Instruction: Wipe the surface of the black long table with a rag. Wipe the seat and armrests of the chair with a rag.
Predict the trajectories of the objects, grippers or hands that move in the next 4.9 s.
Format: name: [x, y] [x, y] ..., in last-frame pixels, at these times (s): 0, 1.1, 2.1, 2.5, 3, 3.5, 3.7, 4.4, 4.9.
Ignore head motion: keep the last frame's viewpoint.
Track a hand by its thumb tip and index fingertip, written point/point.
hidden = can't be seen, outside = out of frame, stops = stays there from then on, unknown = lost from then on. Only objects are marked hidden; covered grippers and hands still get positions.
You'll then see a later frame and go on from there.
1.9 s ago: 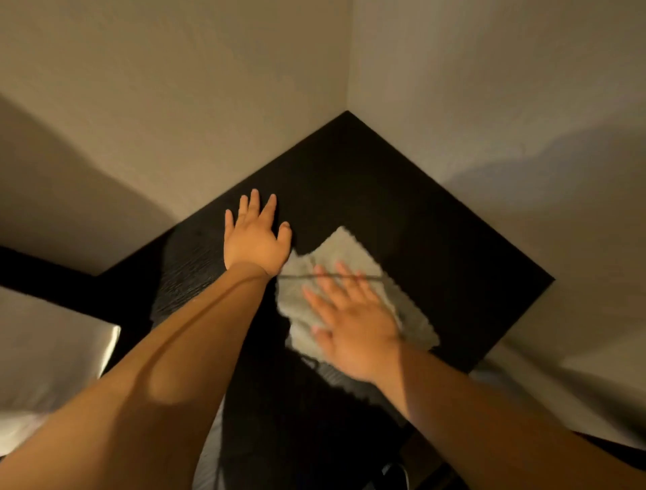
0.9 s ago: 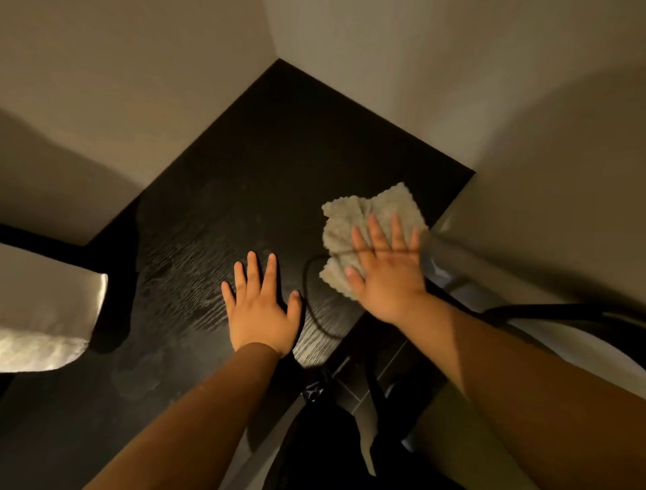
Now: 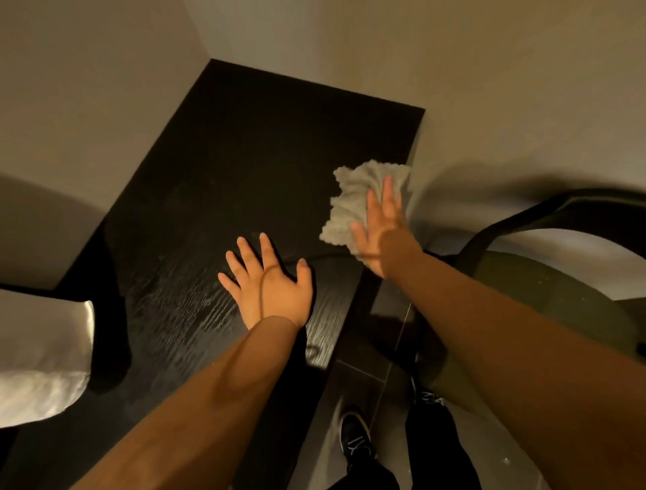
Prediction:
gray cleaning rag: [365, 204] [429, 334] [433, 322] [435, 313] [442, 293] [458, 270] [485, 313] [462, 342] [444, 353]
left hand: [299, 260]/[260, 237] [388, 272]/[393, 236] [390, 268]/[387, 254] [388, 269]/[385, 258] [386, 268]/[385, 258] [386, 264]/[386, 256] [388, 264]/[385, 258] [459, 351]/[458, 328] [456, 351]/[452, 342]
right hand: [354, 221]/[373, 190] [411, 357]/[444, 333] [415, 351]/[430, 326] [420, 340]/[434, 319] [426, 319]/[444, 293] [453, 293]/[465, 266] [488, 320]/[488, 313] [442, 370]/[447, 347] [425, 399]/[417, 367]

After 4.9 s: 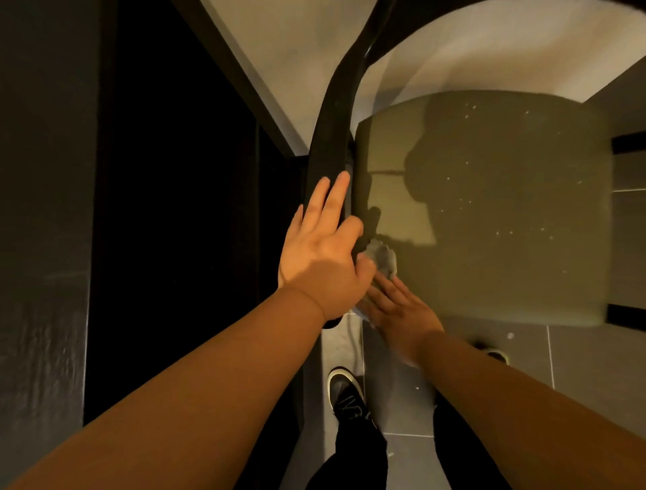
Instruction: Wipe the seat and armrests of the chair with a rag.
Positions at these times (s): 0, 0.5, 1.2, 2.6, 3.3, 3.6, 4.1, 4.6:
gray cleaning rag: [380, 261] [390, 208] [382, 262] [418, 242] [460, 249] [440, 251] [499, 256] [552, 262]
left hand: [361, 256]/[355, 246] [361, 253]/[357, 239] [359, 249]/[355, 240] [358, 248]/[353, 239] [358, 247]/[355, 238] [355, 248]/[352, 240] [413, 261]/[390, 231] [432, 263]/[420, 225]
right hand: [376, 324]/[353, 291] [365, 252]/[365, 216] [393, 293]/[380, 257] [401, 269]/[405, 239] [436, 275]/[449, 240] [422, 275]/[430, 244] [466, 282]/[477, 248] [527, 291]/[536, 262]

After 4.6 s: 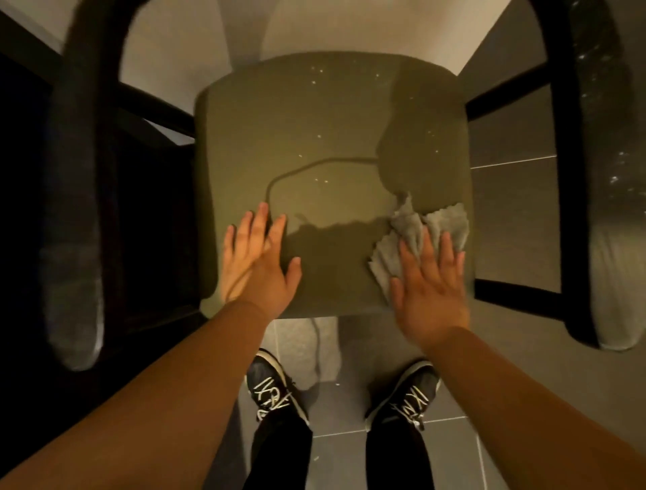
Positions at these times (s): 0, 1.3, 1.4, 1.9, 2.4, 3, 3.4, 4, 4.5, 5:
gray cleaning rag: [419, 242] [452, 259] [451, 260] [431, 245] [368, 241] [319, 227] [322, 221] [314, 214] [277, 194] [262, 189]
left hand: [294, 257]/[276, 214] [296, 256]/[275, 213] [296, 256]/[276, 213] [296, 255]/[276, 214] [299, 256]/[278, 216] [294, 260]/[276, 218] [293, 259]/[275, 215] [291, 259]/[270, 213] [255, 242]/[231, 204] [257, 243]/[233, 206]
right hand: [396, 277]/[406, 243] [425, 286]/[454, 264] [418, 288]/[450, 264] [397, 280]/[418, 249] [352, 280]/[354, 246] [315, 275]/[307, 240] [313, 262]/[311, 229] [307, 258]/[306, 227] [276, 235]/[269, 207] [272, 227]/[256, 198]

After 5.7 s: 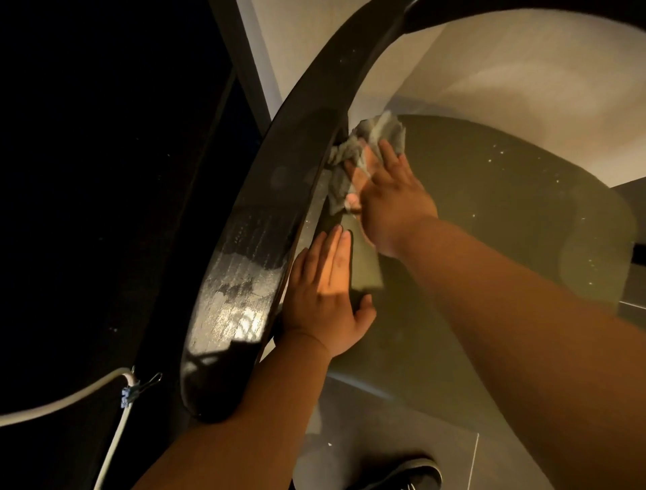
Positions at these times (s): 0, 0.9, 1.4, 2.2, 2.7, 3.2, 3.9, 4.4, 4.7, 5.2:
gray cleaning rag: [365, 154] [377, 136] [405, 170] [433, 277] [481, 237] [504, 238] [494, 270] [545, 275] [543, 294] [581, 265]
left hand: [362, 293]/[338, 229] [361, 294]/[343, 237] [361, 292]/[343, 235] [359, 292]/[344, 239] [422, 227]/[422, 178] stops
right hand: [360, 204]/[350, 153] [363, 177]/[364, 131] [388, 203]/[398, 169] [414, 316]/[418, 274] [444, 265]/[472, 230] [466, 259]/[494, 230] [452, 293]/[485, 267] [496, 290]/[539, 273] [494, 309]/[534, 295] [530, 272]/[575, 265]

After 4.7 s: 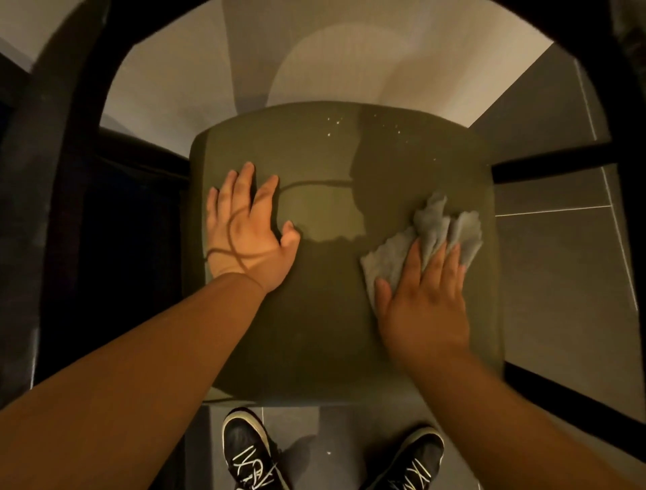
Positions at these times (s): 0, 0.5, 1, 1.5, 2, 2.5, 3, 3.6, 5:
gray cleaning rag: [424, 245] [447, 204] [447, 173] [440, 145] [415, 136] [383, 122] [333, 118] [319, 137] [434, 220]
right hand: [384, 277]/[422, 248] [403, 229]/[447, 205] [406, 196]/[450, 170] [398, 164]/[445, 139] [369, 163]/[411, 126] [344, 148]/[386, 105] [303, 143]/[325, 101] [296, 172]/[307, 134] [387, 247]/[433, 213]

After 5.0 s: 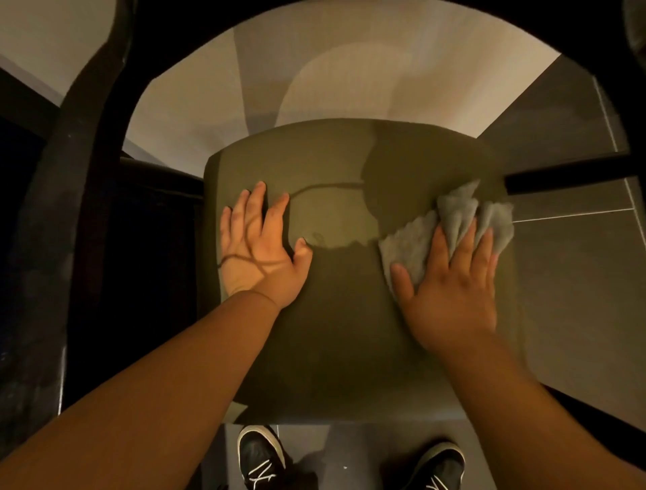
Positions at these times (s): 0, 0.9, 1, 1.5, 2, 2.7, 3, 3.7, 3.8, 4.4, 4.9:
gray cleaning rag: [447, 234] [308, 316] [242, 333] [54, 211] [49, 157] [40, 196] [64, 73] [116, 86] [136, 77] [125, 15] [110, 25]
left hand: [298, 241]/[281, 197] [288, 322]/[283, 327] [192, 390]/[208, 366] outside/[29, 398] [5, 350]/[44, 341] outside/[55, 302] outside/[43, 221] [23, 130]/[75, 168] [21, 129]/[74, 166] [38, 108]/[88, 157] [55, 125]/[75, 150]
right hand: [400, 263]/[445, 227] [313, 309]/[305, 302] [261, 317]/[246, 324] [38, 263]/[68, 206] [20, 210]/[66, 149] [15, 254]/[49, 171] [31, 87]/[79, 42] [141, 105]/[89, 37] [155, 69]/[116, 12] [129, 28]/outside [78, 41]/[114, 0]

